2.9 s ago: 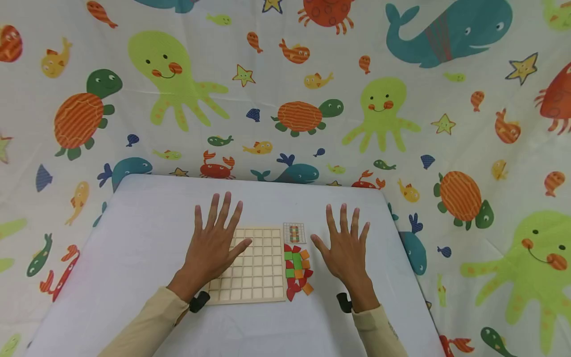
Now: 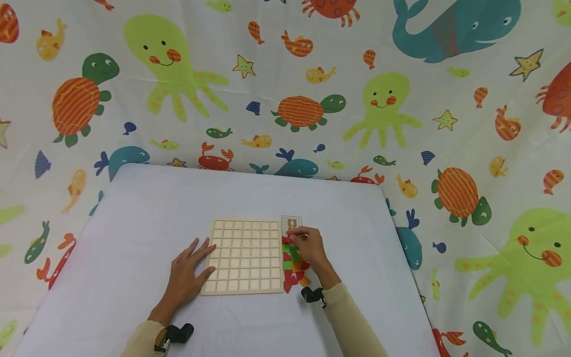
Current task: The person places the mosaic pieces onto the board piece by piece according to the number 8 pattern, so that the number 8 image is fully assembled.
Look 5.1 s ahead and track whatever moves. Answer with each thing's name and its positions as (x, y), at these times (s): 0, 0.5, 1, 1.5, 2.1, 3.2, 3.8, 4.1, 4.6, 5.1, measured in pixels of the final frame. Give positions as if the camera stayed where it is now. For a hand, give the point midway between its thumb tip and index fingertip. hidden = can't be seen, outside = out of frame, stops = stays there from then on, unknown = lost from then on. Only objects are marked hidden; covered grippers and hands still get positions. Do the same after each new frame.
red quarter-circle tile: (293, 241) (292, 241) (293, 242) (293, 241) (291, 239) (249, 234) (237, 234) stops
right hand: (284, 236) (282, 235) (282, 242) (281, 246) (285, 239) (243, 234) (234, 233) (233, 233) (244, 233) (280, 235)

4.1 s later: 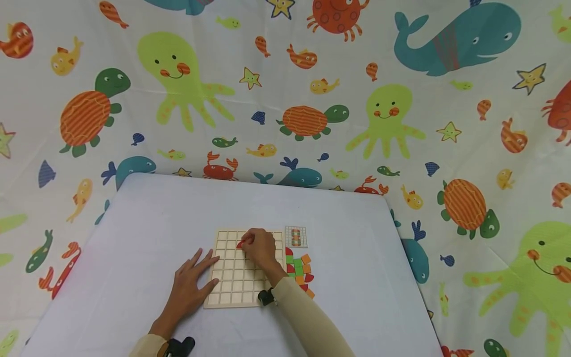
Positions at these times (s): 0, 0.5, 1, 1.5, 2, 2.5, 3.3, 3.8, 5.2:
orange square tile: (306, 259) (306, 259) (306, 259) (306, 259) (306, 259) (299, 251) (264, 244) (252, 245) (250, 244)
right hand: (237, 243) (248, 244) (284, 246) (300, 256) (300, 259) (295, 250) (260, 244) (248, 244) (258, 243)

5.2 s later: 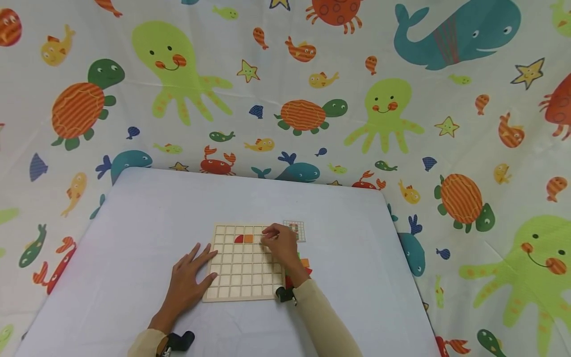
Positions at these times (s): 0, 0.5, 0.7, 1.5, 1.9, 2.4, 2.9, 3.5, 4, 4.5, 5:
red quarter-circle tile: hidden (287, 245) (287, 244) (282, 240) (270, 237) (259, 238) stops
right hand: (256, 238) (279, 244) (280, 246) (277, 240) (264, 237) (253, 237) (251, 238) (260, 238) (281, 243) (281, 255) (281, 251)

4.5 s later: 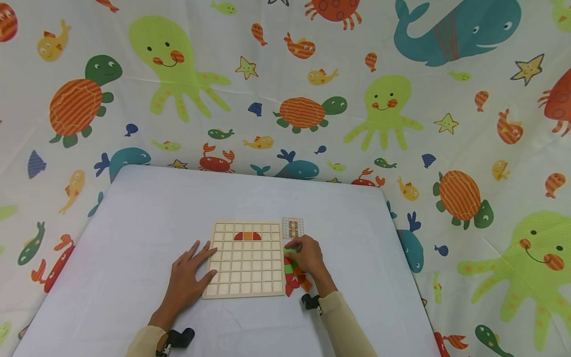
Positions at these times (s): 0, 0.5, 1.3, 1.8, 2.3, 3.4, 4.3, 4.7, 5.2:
green square tile: (288, 251) (287, 250) (252, 244) (240, 246) stops
green square tile: (295, 254) (295, 254) (295, 254) (295, 254) (295, 254) (295, 254) (294, 254) (287, 248) (268, 244)
right hand: (280, 252) (280, 249) (245, 242) (234, 243) (231, 243) (283, 244) (288, 254) (282, 248) (262, 245)

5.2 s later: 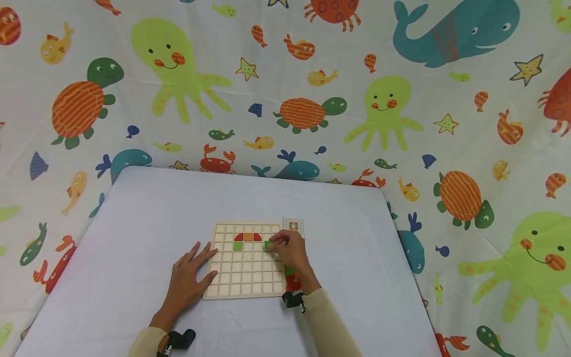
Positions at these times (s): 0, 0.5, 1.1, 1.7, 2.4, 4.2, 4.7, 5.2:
green square tile: (269, 245) (258, 245) stops
red quarter-circle tile: hidden hidden hidden hidden (288, 262) (276, 249) stops
right hand: (263, 246) (252, 244) (252, 245) (269, 243) (281, 262) (269, 251) stops

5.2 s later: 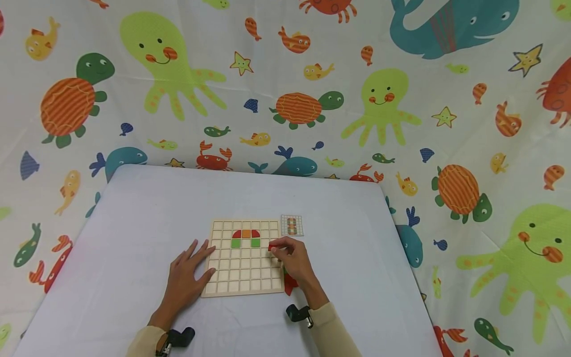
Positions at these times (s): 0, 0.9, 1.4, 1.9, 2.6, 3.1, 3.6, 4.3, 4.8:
red quarter-circle tile: (271, 248) (262, 251) (257, 253) (244, 251) (236, 254) stops
right hand: (265, 247) (253, 250) (250, 253) (238, 251) (232, 252) (230, 251) (232, 250) (271, 249) (288, 261)

